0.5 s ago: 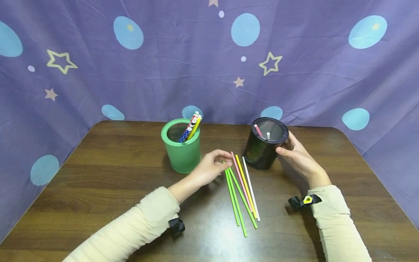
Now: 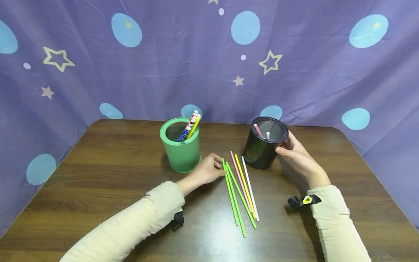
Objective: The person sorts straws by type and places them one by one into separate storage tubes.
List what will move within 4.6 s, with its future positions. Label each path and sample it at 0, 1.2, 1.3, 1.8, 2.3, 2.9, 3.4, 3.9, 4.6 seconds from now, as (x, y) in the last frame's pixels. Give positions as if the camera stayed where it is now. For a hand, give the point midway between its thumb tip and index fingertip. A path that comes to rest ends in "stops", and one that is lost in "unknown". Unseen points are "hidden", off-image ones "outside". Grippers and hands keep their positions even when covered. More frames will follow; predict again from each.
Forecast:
green straw: (230, 191) (210, 182) (212, 180) (224, 153) (250, 122) (260, 123) (259, 133) (262, 136) (271, 136)
left hand: (219, 167) (217, 162) (218, 159) (230, 133) (241, 104) (251, 119) (255, 126) (254, 131) (244, 139)

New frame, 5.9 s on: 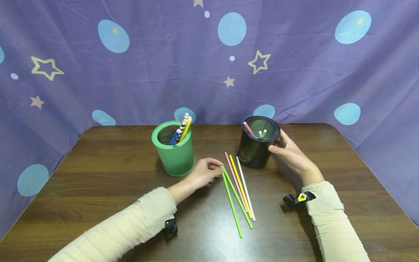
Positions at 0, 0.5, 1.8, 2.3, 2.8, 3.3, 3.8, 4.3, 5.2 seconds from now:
green straw: (232, 203) (231, 201) (212, 196) (212, 199) (210, 201) (211, 196) (218, 174) (223, 139) (239, 119)
left hand: (218, 169) (218, 169) (220, 168) (219, 168) (220, 167) (220, 162) (218, 139) (209, 109) (221, 103)

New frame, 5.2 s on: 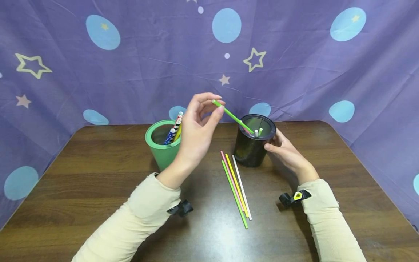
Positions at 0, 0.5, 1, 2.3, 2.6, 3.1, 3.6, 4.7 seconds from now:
green straw: (234, 118) (243, 125) (265, 134) hidden hidden hidden hidden hidden
green straw: (235, 194) (235, 194) (235, 194) (235, 194) (232, 194) (230, 196) (219, 195) (210, 191)
left hand: (216, 102) (225, 107) (226, 112) (220, 165) stops

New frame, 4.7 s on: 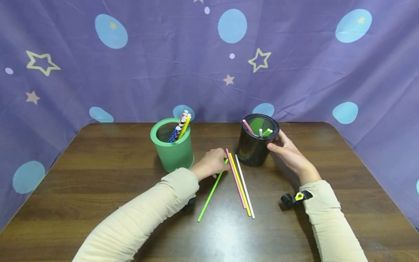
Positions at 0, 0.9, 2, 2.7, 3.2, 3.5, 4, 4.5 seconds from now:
green straw: (213, 190) (233, 142) (239, 116) (255, 128) hidden hidden hidden hidden
left hand: (222, 166) (225, 121) (231, 106) (238, 114) (238, 131) (236, 145) (228, 162) (224, 162)

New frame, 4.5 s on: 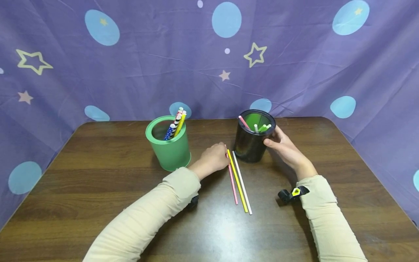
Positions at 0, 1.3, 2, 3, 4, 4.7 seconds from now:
pink straw: (231, 175) (219, 148) (222, 130) (229, 114) (248, 123) (248, 123)
left hand: (221, 159) (224, 139) (222, 122) (220, 109) (237, 118) (234, 139)

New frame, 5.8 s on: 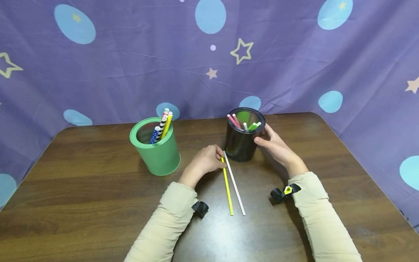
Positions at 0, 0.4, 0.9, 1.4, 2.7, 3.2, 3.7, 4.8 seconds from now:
yellow straw: (227, 184) (212, 179) (209, 164) (208, 128) (230, 121) (239, 122) stops
left hand: (219, 162) (212, 157) (212, 141) (200, 109) (217, 113) (219, 113) (221, 129) (223, 166)

